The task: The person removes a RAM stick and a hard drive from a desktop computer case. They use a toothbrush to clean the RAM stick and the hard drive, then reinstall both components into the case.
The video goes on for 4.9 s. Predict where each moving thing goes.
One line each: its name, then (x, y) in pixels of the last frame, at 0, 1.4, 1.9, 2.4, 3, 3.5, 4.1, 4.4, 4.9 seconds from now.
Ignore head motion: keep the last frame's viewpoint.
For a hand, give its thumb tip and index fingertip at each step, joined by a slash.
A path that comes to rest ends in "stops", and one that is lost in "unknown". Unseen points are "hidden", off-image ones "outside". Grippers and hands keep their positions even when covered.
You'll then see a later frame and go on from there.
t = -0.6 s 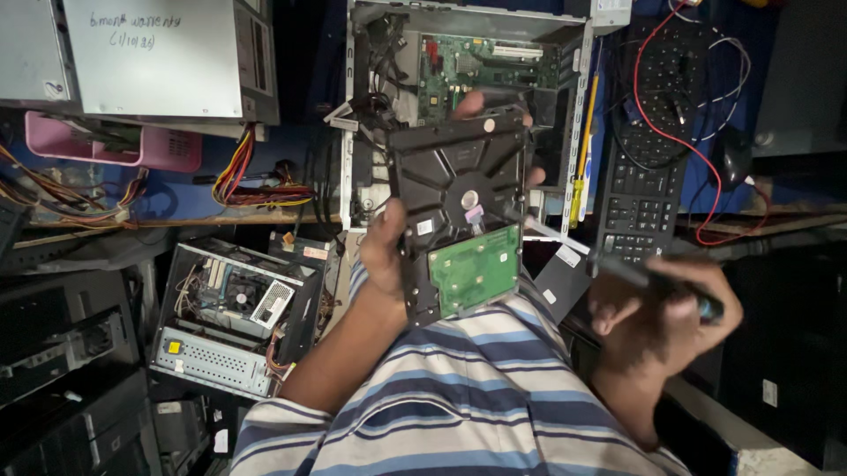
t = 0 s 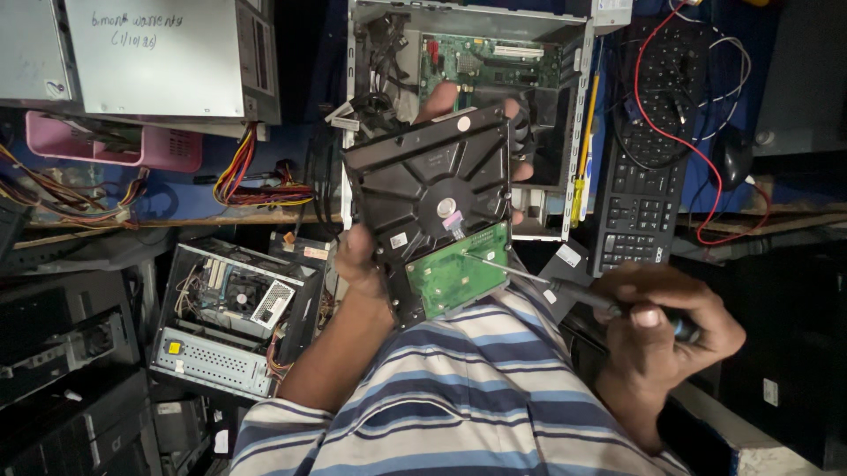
black hard drive with green circuit board: (434, 216) (445, 262) (451, 289) (435, 289) (420, 293) (438, 278) (422, 224) (400, 222) (407, 224)
screwdriver with black and green handle: (589, 297) (605, 326) (593, 319) (578, 329) (576, 328) (587, 334) (675, 295) (665, 215) hidden
left hand: (360, 236)/(456, 86) (447, 390)/(440, 188) (451, 415)/(459, 218) (438, 350)/(448, 147) (424, 233)/(445, 185) (433, 220)/(466, 172) (411, 303)/(407, 119) (388, 281)/(376, 120) (397, 266)/(384, 127)
right hand: (643, 303)/(637, 292) (643, 359)/(631, 314) (613, 337)/(664, 320) (603, 370)/(594, 356) (605, 348)/(649, 333) (634, 328)/(639, 315) (652, 289)/(674, 273) (657, 203)/(661, 192) (596, 207)/(598, 189)

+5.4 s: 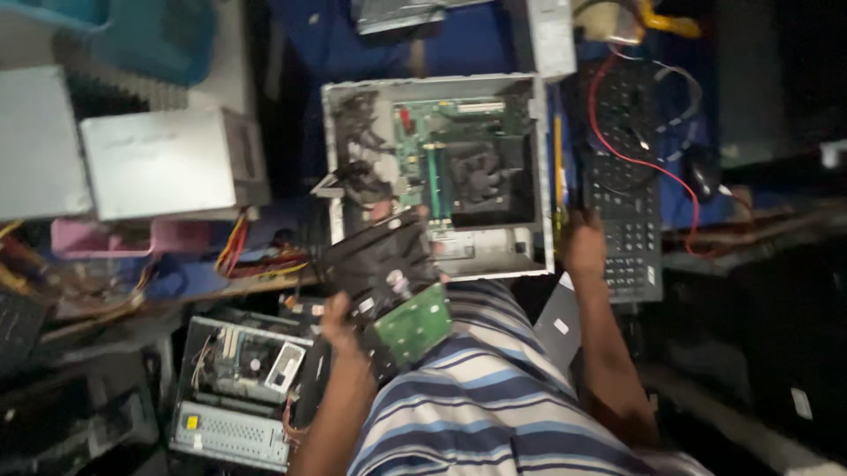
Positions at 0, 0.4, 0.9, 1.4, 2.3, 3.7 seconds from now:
black hard drive with green circuit board: (389, 291) (399, 294) (404, 290) (409, 290) (423, 273) (489, 174)
left hand: (345, 297)/(372, 251) (344, 277)/(408, 218) (343, 269)/(390, 230) (350, 267)/(384, 245) (409, 258)/(404, 215) (384, 266)/(375, 241)
right hand: (572, 228)/(571, 217) (546, 210)/(554, 192) (535, 213)/(544, 186) (536, 214)/(546, 187) (424, 343)/(440, 242) (458, 211)/(507, 161)

